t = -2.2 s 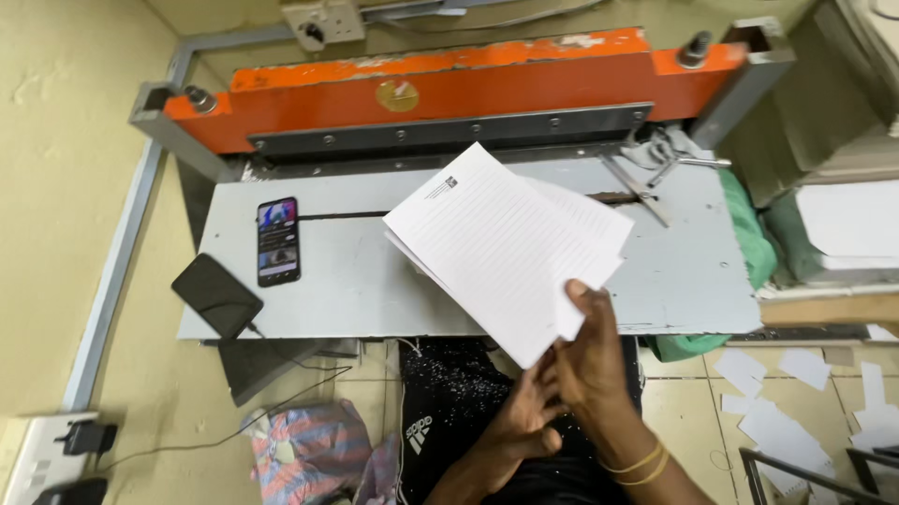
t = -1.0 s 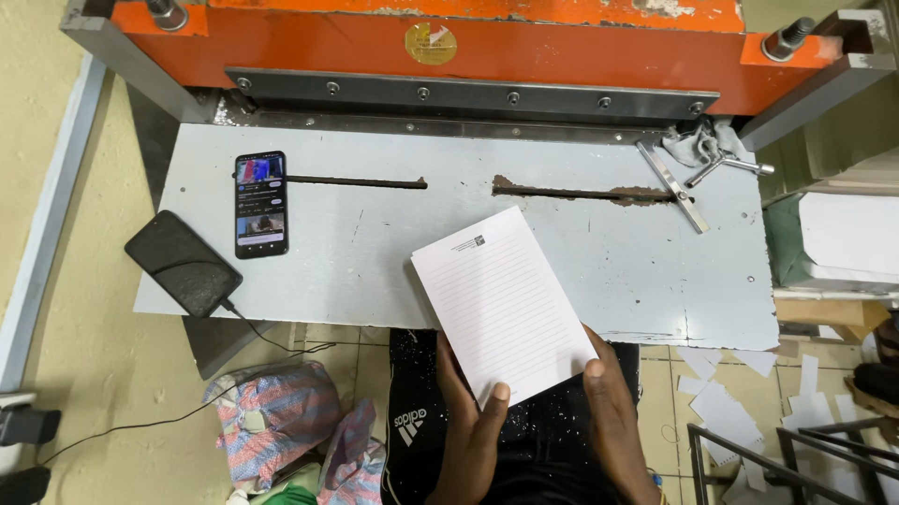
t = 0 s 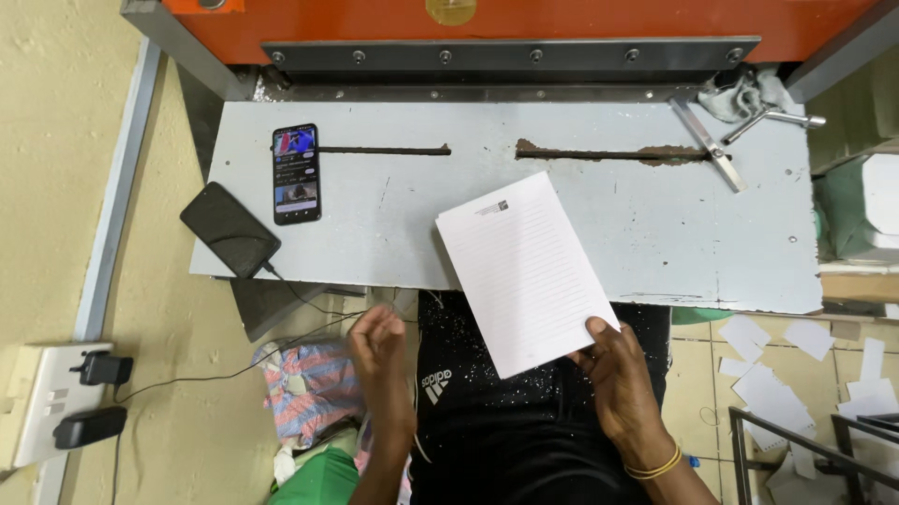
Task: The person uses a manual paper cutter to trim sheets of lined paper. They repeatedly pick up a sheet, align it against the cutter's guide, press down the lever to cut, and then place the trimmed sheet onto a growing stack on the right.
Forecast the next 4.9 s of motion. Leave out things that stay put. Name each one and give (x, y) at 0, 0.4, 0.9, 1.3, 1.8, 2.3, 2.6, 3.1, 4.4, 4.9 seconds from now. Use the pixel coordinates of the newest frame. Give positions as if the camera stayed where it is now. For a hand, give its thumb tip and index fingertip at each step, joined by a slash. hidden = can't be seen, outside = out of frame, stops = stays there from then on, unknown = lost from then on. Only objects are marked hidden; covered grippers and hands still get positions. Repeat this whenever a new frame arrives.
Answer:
thick stack of lined paper: (527, 275) (575, 306) (566, 324) (511, 215) (515, 205) (407, 135) (404, 136) (396, 137) stops
thin batch of lined sheets: hidden hidden hidden hidden hidden hidden hidden hidden (526, 232) (569, 236)
left hand: (400, 328)/(383, 310) (464, 284)/(495, 285) (484, 309)/(501, 288) (467, 273)/(433, 194) (468, 250)/(430, 178) (350, 147)/(343, 149) (359, 141)/(338, 148) (395, 192)/(396, 190) (450, 220)/(461, 205) (509, 226)/(506, 210)
right hand: (596, 325)/(598, 320) (667, 325)/(649, 312) (625, 331)/(626, 295) (546, 258)/(597, 176) (539, 254)/(562, 215) (439, 135)/(471, 156) (443, 140)/(473, 146) (439, 140)/(471, 142) (586, 233)/(580, 205) (607, 245)/(606, 239)

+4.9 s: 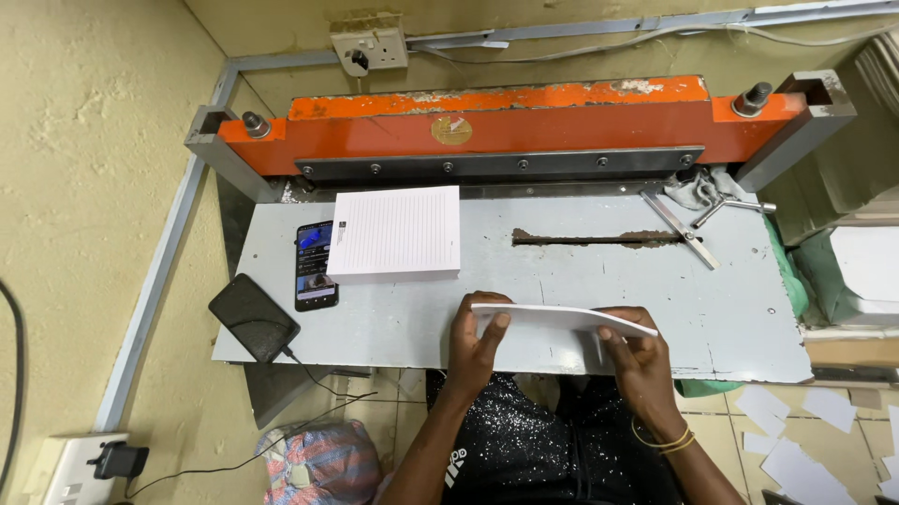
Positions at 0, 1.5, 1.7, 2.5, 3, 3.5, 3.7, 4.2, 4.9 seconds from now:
thin batch of lined sheets: (562, 318) (574, 219) (575, 216) (574, 219) (574, 216) (694, 289) (784, 314) (744, 334) (744, 334)
left hand: (506, 312)/(503, 297) (523, 233)/(512, 223) (523, 233)/(513, 221) (524, 232)/(515, 217) (521, 231)/(517, 220) (482, 303)/(484, 290) (416, 286)/(415, 272) (412, 274)/(413, 268) (347, 307)/(343, 295)
right hand: (598, 326)/(598, 319) (627, 243)/(622, 241) (628, 240)/(621, 239) (631, 234)/(622, 234) (632, 231)/(623, 231) (768, 312)/(750, 306) (774, 374)/(785, 348) (631, 348)/(635, 323) (478, 247)/(462, 241)

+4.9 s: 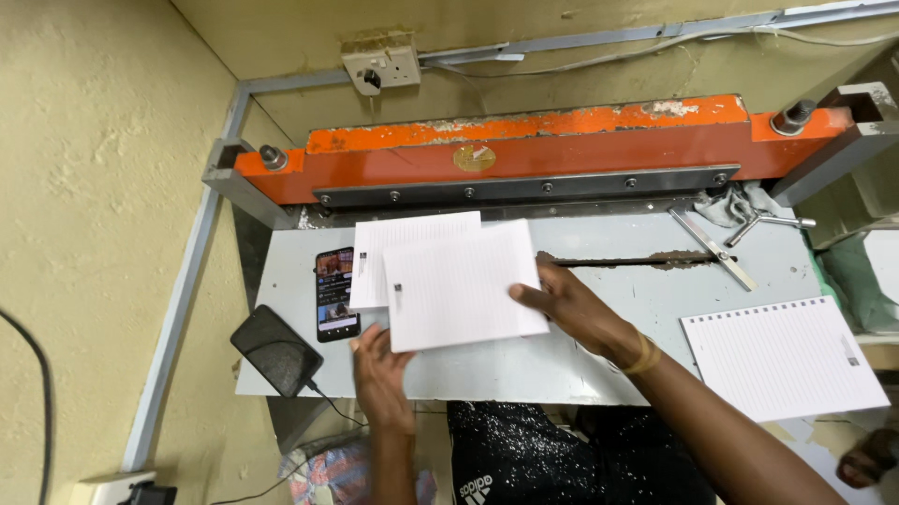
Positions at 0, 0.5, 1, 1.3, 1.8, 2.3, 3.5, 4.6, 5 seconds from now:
thin batch of lined sheets: (465, 286) (588, 347) (588, 337) (608, 261) (600, 231) (604, 232) (887, 336) (769, 359) (769, 359)
thin batch of lined sheets: hidden hidden hidden hidden hidden hidden hidden (452, 299) (577, 352)
left hand: (370, 341)/(364, 326) (536, 341)/(534, 324) (550, 319)/(532, 304) (564, 248)/(554, 247) (547, 254)/(533, 242) (550, 249)/(539, 233) (459, 312)/(456, 298) (368, 346)/(387, 330) (516, 347)/(521, 335)
right hand: (506, 285)/(486, 272) (631, 362)/(629, 349) (649, 367)/(657, 387) (639, 304)/(631, 319) (631, 260)/(625, 263) (632, 257)/(627, 258) (850, 410)/(851, 371) (494, 293)/(488, 289) (608, 362)/(606, 346)

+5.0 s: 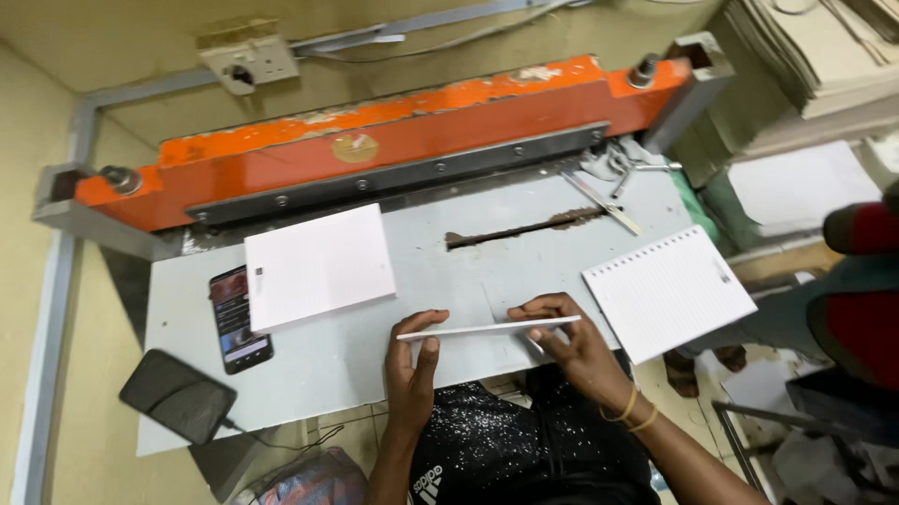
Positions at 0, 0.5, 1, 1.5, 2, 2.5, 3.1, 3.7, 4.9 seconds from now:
thin batch of lined sheets: (487, 330) (496, 318) (510, 215) (508, 203) (510, 206) (509, 202) (694, 278) (674, 295) (674, 295)
thin batch of lined sheets: hidden hidden hidden hidden hidden hidden hidden (318, 256) (512, 314)
left hand: (433, 336)/(438, 323) (450, 312)/(440, 308) (461, 219)/(444, 219) (456, 230)/(444, 217) (459, 232)/(443, 212) (458, 231)/(458, 220) (350, 301)/(346, 292) (334, 294)/(333, 292) (461, 320)/(455, 310)
right hand: (526, 332)/(524, 317) (549, 332)/(548, 335) (535, 246)/(528, 253) (532, 224)/(529, 230) (533, 226)/(533, 229) (534, 222)/(532, 226) (692, 320)/(717, 315) (415, 251)/(407, 260) (550, 319)/(543, 319)

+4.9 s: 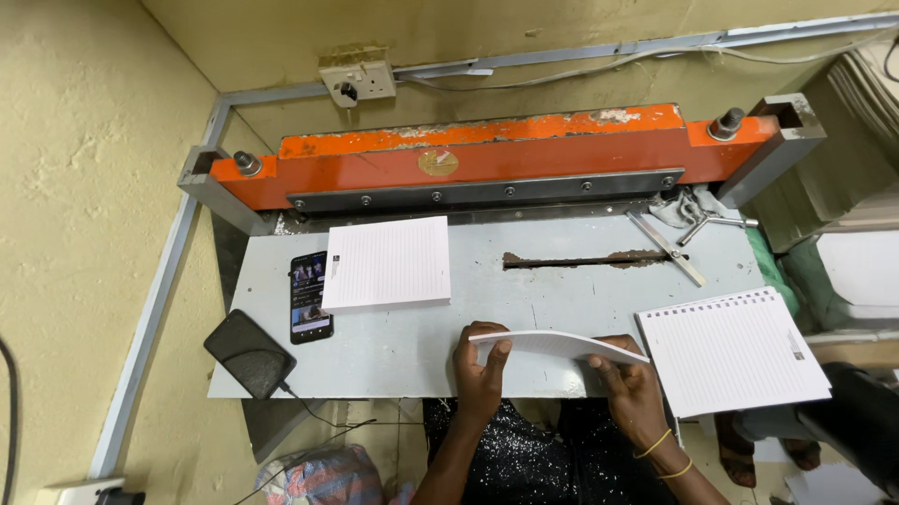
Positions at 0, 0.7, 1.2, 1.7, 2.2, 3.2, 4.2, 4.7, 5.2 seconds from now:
thin batch of lined sheets: (558, 345) (566, 250) (567, 240) (567, 241) (609, 269) (734, 352) stops
thin batch of lined sheets: hidden hidden hidden hidden hidden (387, 255) (552, 352) (559, 292) (565, 242)
left hand: (508, 340)/(503, 331) (521, 262)/(510, 258) (517, 256)/(506, 243) (517, 258)/(506, 238) (509, 286)/(494, 266) (394, 298)/(392, 295) (500, 346)/(498, 336) (520, 279)/(505, 271) (511, 266)/(501, 256)
right hand: (596, 358)/(588, 357) (598, 276)/(589, 280) (598, 262)/(593, 265) (593, 260)/(592, 264) (655, 276)/(648, 287) (438, 248)/(437, 262) (587, 362)/(587, 354) (595, 336)/(594, 361) (596, 270)/(589, 272)

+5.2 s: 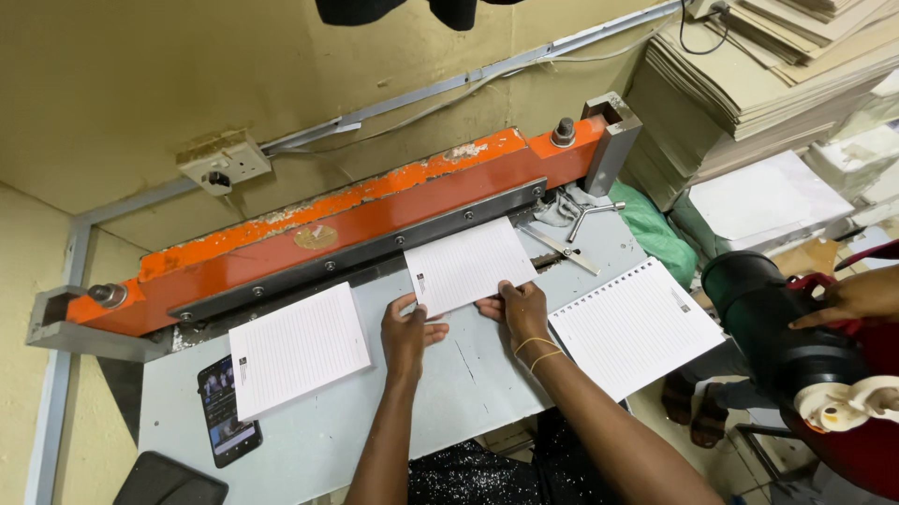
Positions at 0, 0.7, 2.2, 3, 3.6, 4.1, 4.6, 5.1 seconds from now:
thin batch of lined sheets: (471, 267) (474, 263) (648, 324) stops
thin batch of lined sheets: hidden hidden hidden (419, 378) (463, 374) (473, 271) (471, 255) (471, 256)
left hand: (423, 308)/(414, 299) (423, 301)/(414, 287) (315, 379)/(318, 374) (346, 402)/(362, 379) (420, 387)/(414, 378) (428, 285)/(416, 282) stops
right hand: (504, 286)/(501, 288) (504, 274)/(503, 278) (549, 389)/(536, 350) (467, 376)/(470, 368) (512, 373)/(507, 376) (506, 296)/(503, 301) (504, 272)/(503, 275) (505, 271)/(504, 273)

